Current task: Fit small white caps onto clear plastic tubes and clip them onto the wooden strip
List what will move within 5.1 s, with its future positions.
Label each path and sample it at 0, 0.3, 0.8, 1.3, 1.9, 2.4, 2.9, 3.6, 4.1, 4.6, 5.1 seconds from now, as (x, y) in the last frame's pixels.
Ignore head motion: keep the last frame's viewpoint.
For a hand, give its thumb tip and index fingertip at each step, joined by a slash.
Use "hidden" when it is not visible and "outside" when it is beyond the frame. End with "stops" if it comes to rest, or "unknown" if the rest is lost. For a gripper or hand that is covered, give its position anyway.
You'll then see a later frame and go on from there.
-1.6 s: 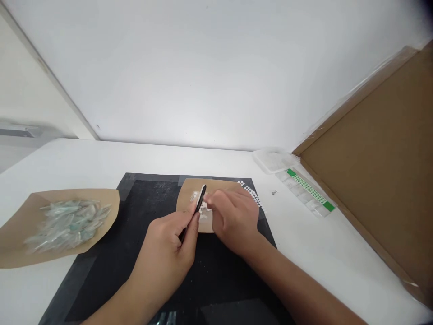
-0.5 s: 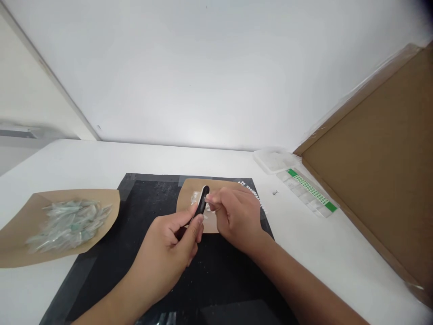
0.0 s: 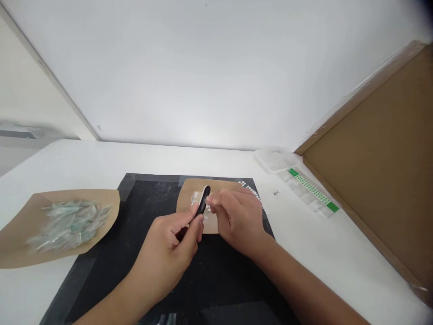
black nail file with white edge: (198, 213) (199, 215) (197, 213) (194, 212) (186, 204) (193, 209) (195, 212) stops
clear plastic nail tip: (208, 200) (210, 198) (200, 212) (198, 210) (221, 201) (207, 217) (214, 216) (212, 218) stops
left hand: (205, 219)/(198, 243) (203, 220)/(199, 241) (197, 218)/(199, 233) (196, 218)/(197, 233) (196, 207)/(195, 215) (208, 208)/(206, 207) (208, 213)/(211, 211) (212, 215)/(212, 215) (214, 215)/(211, 227) (214, 217)/(207, 234) (211, 216)/(201, 237)
right hand: (215, 202)/(214, 214) (220, 201)/(217, 214) (207, 206)/(212, 221) (209, 205)/(210, 219) (224, 200)/(223, 199) (217, 219)/(211, 220) (223, 219)/(218, 220) (217, 221)/(217, 229) (217, 221)/(217, 228) (212, 219)/(218, 213) (212, 219)/(217, 216)

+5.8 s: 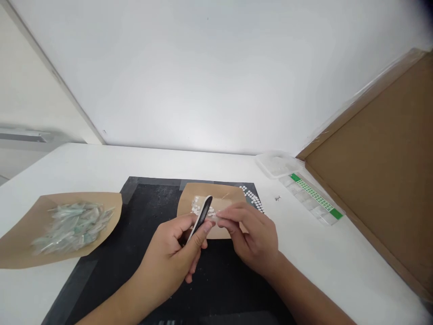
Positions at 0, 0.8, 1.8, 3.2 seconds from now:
clear plastic nail tip: (214, 220) (210, 224) (211, 219) (207, 226)
right hand: (222, 219)/(218, 216) (214, 226)/(215, 226) (219, 220)/(216, 228) (218, 217)/(215, 229)

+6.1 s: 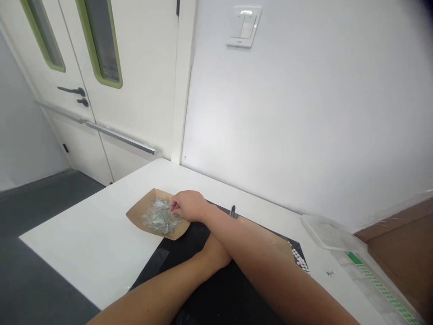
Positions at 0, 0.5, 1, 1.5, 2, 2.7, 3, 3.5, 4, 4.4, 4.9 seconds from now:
black nail file with white edge: hidden hidden hidden (228, 213) (239, 226) (250, 237) (250, 235) (254, 235) (252, 238) (256, 240) (252, 239)
clear plastic nail tip: hidden (170, 212) (204, 213) (249, 215) (280, 264) (276, 272) (278, 272) (279, 271) (292, 286) (289, 288) (286, 287)
right hand: (174, 212)/(173, 211) (173, 215)/(172, 213) (192, 196)/(183, 200) (254, 213)/(252, 221) (283, 259)/(282, 243) (280, 266)/(285, 246) (283, 267)/(286, 248) (282, 268)/(283, 250) (296, 276)/(280, 250) (293, 276)/(274, 250) (291, 273)/(271, 251)

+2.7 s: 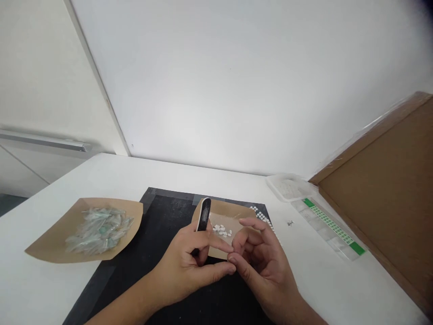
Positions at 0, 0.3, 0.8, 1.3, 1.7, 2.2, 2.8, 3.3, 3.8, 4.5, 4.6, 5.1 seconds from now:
black nail file with white edge: (202, 226) (201, 224) (203, 224) (205, 225) (205, 229) (203, 228) (203, 229) (203, 228) (212, 233) (224, 241) stops
clear plastic nail tip: (229, 257) (230, 259) (231, 258) (242, 273) (239, 275) (238, 274) (239, 274) (234, 265) (237, 244) (229, 243) (230, 242) (230, 232)
left hand: (229, 268)/(230, 253) (230, 262)/(232, 255) (231, 253)/(234, 266) (220, 250)/(230, 238) (226, 268)/(238, 248) (226, 275)/(233, 252) (233, 277)/(227, 267) (230, 263)/(226, 266) unknown
right hand: (232, 251)/(240, 223) (234, 253)/(240, 226) (233, 255)/(238, 229) (244, 264)/(235, 230) (241, 264)/(229, 231) (239, 261)/(227, 232) (241, 260)/(230, 241) (232, 272)/(237, 268) (242, 245)/(241, 246) (235, 244)/(235, 253) (237, 242)/(237, 253) (237, 238)/(238, 252)

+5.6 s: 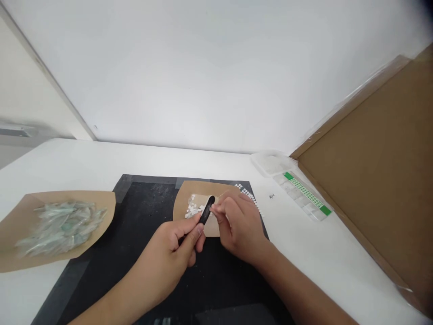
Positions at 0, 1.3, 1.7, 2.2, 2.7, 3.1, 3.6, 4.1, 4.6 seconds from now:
clear plastic nail tip: (212, 209) (213, 211) (207, 219) (211, 210) (209, 217) (205, 222) (218, 214) (221, 212) (217, 210)
right hand: (216, 213)/(218, 225) (219, 213)/(222, 226) (214, 214)/(218, 227) (217, 210)/(222, 222) (214, 213)/(219, 225) (214, 218)/(217, 229) (221, 209)/(227, 215) (223, 208)/(229, 216) (220, 212)/(223, 216)

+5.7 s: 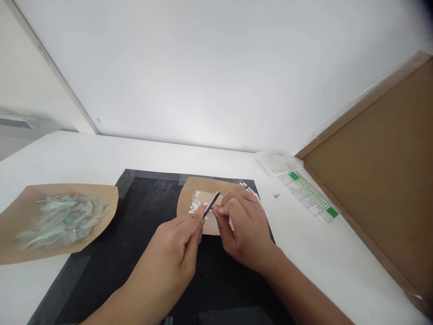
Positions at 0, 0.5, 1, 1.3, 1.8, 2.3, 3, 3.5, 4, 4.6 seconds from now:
clear plastic nail tip: (213, 209) (214, 211) (209, 215) (215, 208) (208, 217) (223, 216) (222, 213) (219, 213) (209, 220) (229, 213)
left hand: (205, 223)/(201, 249) (205, 222)/(199, 247) (203, 224)/(199, 249) (205, 223)/(199, 248) (204, 223)/(200, 247) (206, 222)/(201, 246) (208, 223)/(206, 247) (205, 230)/(219, 231) (201, 230)/(217, 219) (207, 220)/(207, 236)
right hand: (220, 211)/(227, 228) (218, 212)/(224, 229) (217, 212)/(222, 229) (218, 211)/(222, 226) (217, 217)/(219, 231) (225, 218)/(230, 222) (225, 213)/(231, 219) (226, 213)/(230, 226) (219, 215)/(223, 230) (233, 212)/(237, 219)

